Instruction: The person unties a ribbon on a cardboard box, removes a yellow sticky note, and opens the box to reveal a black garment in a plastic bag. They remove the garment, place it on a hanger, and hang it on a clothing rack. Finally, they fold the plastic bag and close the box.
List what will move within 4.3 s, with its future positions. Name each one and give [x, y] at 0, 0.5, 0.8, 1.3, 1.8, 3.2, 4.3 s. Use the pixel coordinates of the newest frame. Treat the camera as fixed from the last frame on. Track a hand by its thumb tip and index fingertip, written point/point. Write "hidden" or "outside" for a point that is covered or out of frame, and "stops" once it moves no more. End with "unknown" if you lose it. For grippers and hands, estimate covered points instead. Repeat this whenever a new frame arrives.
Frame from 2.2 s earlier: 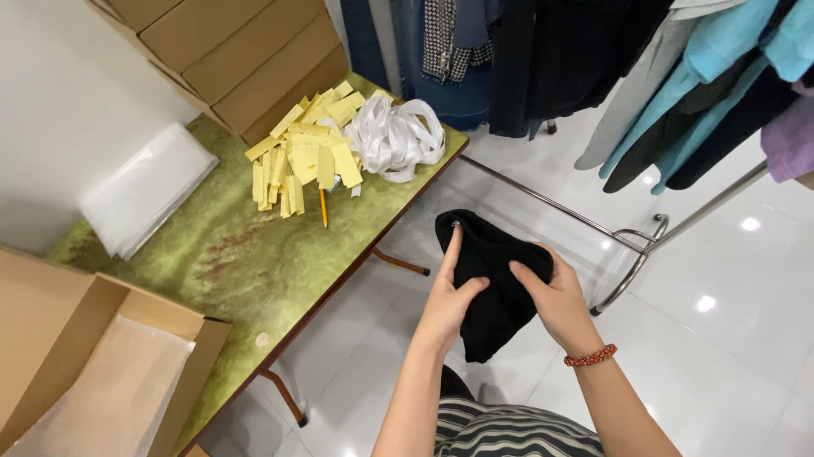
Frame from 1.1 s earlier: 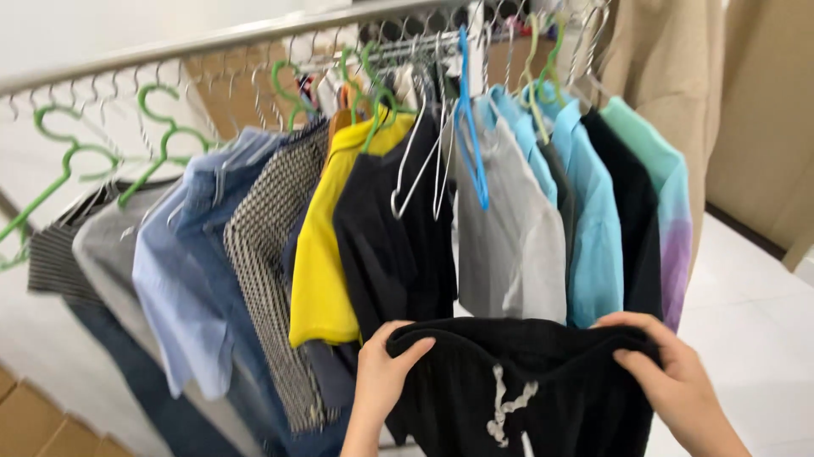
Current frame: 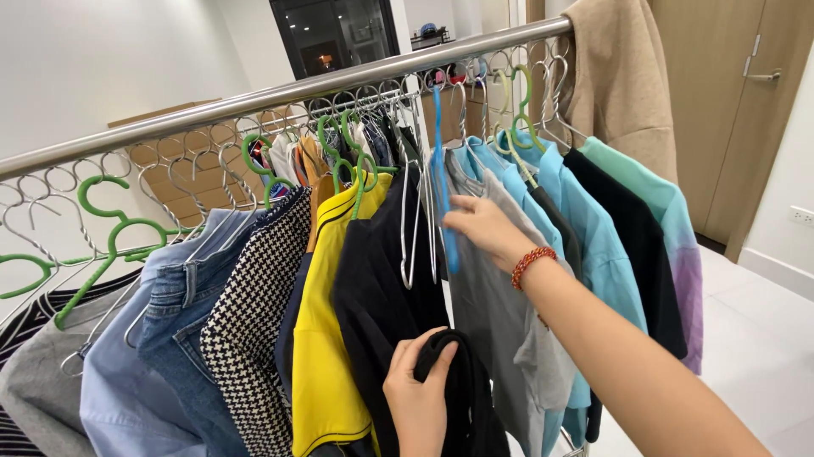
black drawstring shorts: [468, 400] [495, 406] [519, 423] [537, 454] outside outside outside
blue plastic hanger: [443, 190] [480, 180] [539, 277] [591, 395] [604, 355] [612, 430] [574, 444]
left hand: [452, 346]/[445, 331] [473, 355]/[468, 338] [500, 351]/[492, 338] [520, 359]/[503, 350] [509, 375]/[500, 373] [460, 413]/[460, 402] [509, 447]/[510, 439]
right hand: [443, 220]/[451, 197] [489, 227]/[486, 220] [569, 309]/[575, 293] [620, 346]/[610, 347] [741, 370]/[716, 384] [714, 402]/[694, 429] [615, 423]/[596, 402]

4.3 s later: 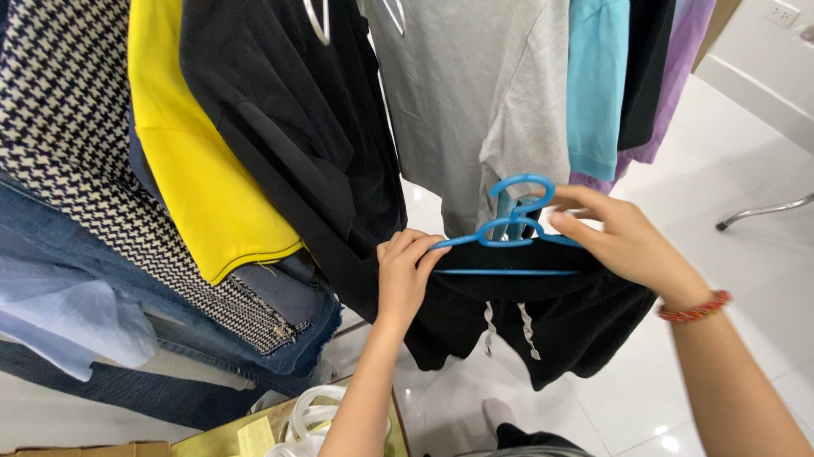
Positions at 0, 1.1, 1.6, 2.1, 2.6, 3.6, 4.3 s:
black drawstring shorts: [515, 315] [508, 132] [432, 91] [424, 113] hidden hidden hidden
blue plastic hanger: [509, 241] outside outside outside hidden hidden hidden
left hand: [446, 249]/[448, 243] [398, 149]/[396, 164] [372, 151]/[371, 161] [405, 250]/[405, 259] [379, 449]/[382, 453] outside outside
right hand: [553, 216]/[537, 199] [513, 22]/outside outside [445, 149]/[443, 110] [414, 409]/[394, 390] outside outside

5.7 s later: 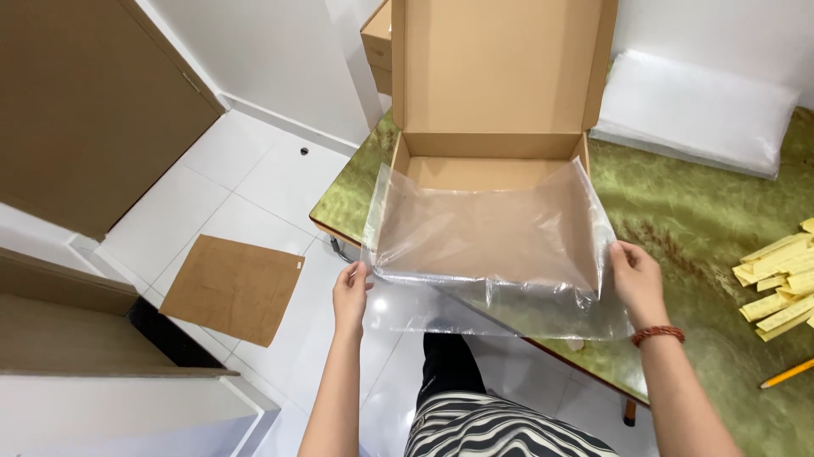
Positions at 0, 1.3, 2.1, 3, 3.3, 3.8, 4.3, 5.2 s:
clear plastic zip bag: [490, 254] [490, 238] [493, 248] [489, 245] [493, 248] [477, 266] [316, 301] [254, 409]
left hand: [361, 265]/[362, 263] [362, 202]/[361, 203] [592, 384]/[580, 387] [547, 314]/[547, 338] [560, 332]/[560, 295] [543, 307]/[545, 297] [111, 407]/[116, 396] [207, 400]/[218, 397]
right hand: [612, 246]/[608, 244] [629, 248]/[627, 245] [623, 309]/[606, 320] [558, 307]/[554, 329] [571, 297]/[568, 316] [612, 280]/[602, 262] [437, 241]/[425, 221] [285, 317]/[266, 285]

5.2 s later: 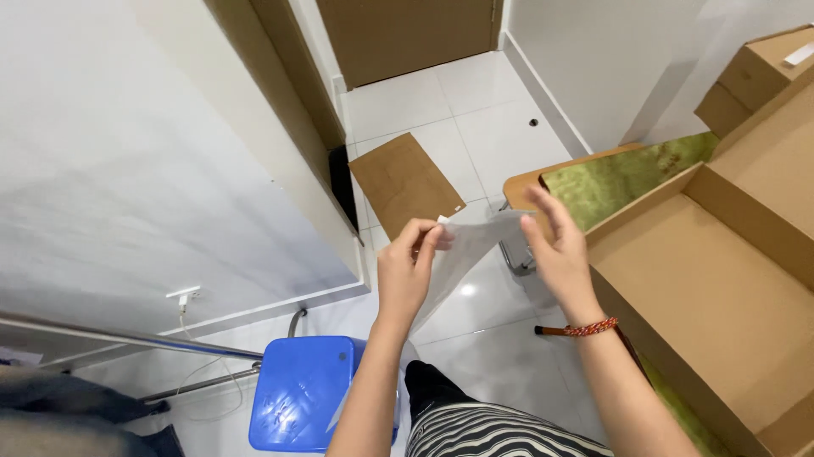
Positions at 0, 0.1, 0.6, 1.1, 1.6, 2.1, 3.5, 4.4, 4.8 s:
clear plastic zip bag: [458, 260] [468, 269] [494, 329] [506, 326] [460, 290] [459, 250] [481, 299] [545, 274] [638, 295]
left hand: [441, 228]/[446, 232] [470, 233]/[474, 239] [493, 243]/[500, 255] [485, 232]/[489, 246] [333, 215]/[341, 222] [343, 203]/[351, 207] [381, 260]/[384, 252] [434, 235]/[414, 194] [531, 273]/[536, 266]
right hand: [524, 220]/[529, 186] [511, 228]/[498, 212] [501, 240]/[501, 253] [493, 234]/[484, 249] [540, 255]/[538, 259] [507, 288]/[500, 279] [572, 249]/[564, 239] [664, 258]/[673, 213] [760, 294]/[788, 267]

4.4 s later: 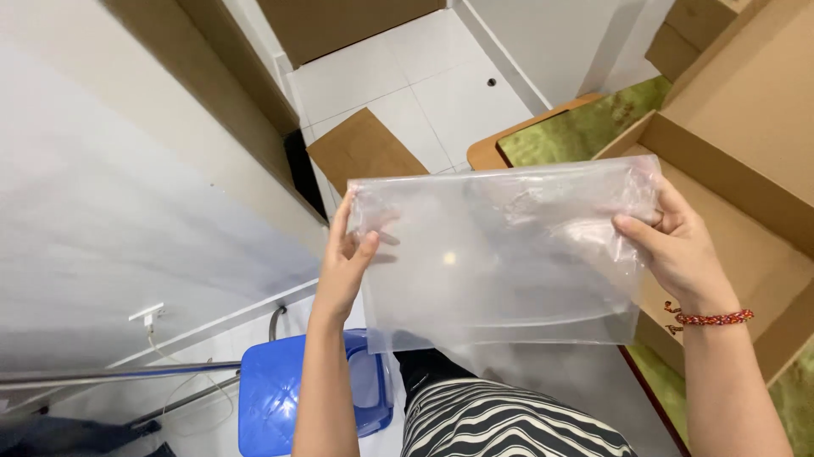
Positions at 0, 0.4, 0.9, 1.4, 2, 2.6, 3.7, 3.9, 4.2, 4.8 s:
clear plastic zip bag: [502, 254] [593, 260] [599, 270] [593, 275] [604, 310] outside outside outside outside outside
cardboard box with hinged lid: [731, 203] [731, 203] [731, 203] [731, 203] [731, 203] [731, 203] [731, 203] [731, 203] [731, 203] [748, 192]
left hand: [378, 232]/[355, 186] [490, 252]/[496, 243] [499, 237]/[501, 245] [497, 242]/[495, 244] [514, 254]/[529, 249] [801, 356]/[809, 329] outside outside [747, 270]/[754, 272] [618, 298]/[609, 270]
right hand: [619, 221]/[625, 172] [713, 243]/[738, 212] [727, 284]/[713, 287] [695, 333]/[698, 344] [724, 398]/[713, 381] outside outside outside outside outside

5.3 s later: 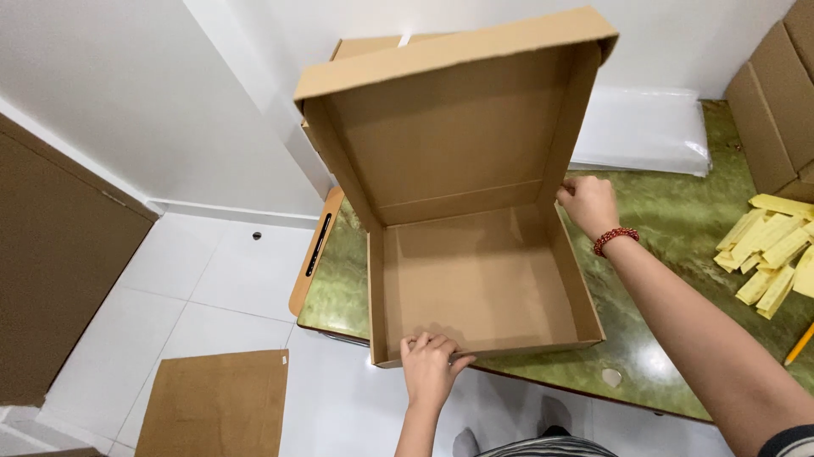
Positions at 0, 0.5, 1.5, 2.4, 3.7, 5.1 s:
cardboard box with hinged lid: [471, 228] [480, 263] [482, 281] [485, 225] [485, 230] hidden
left hand: [476, 358]/[454, 357] [462, 344]/[452, 340] [380, 337]/[373, 316] [310, 276]/[328, 250] [322, 238]/[339, 217] outside
right hand: [564, 192]/[564, 200] [630, 232]/[626, 236] [593, 369]/[608, 303] [655, 252]/[671, 195] [636, 203]/[663, 159] unknown

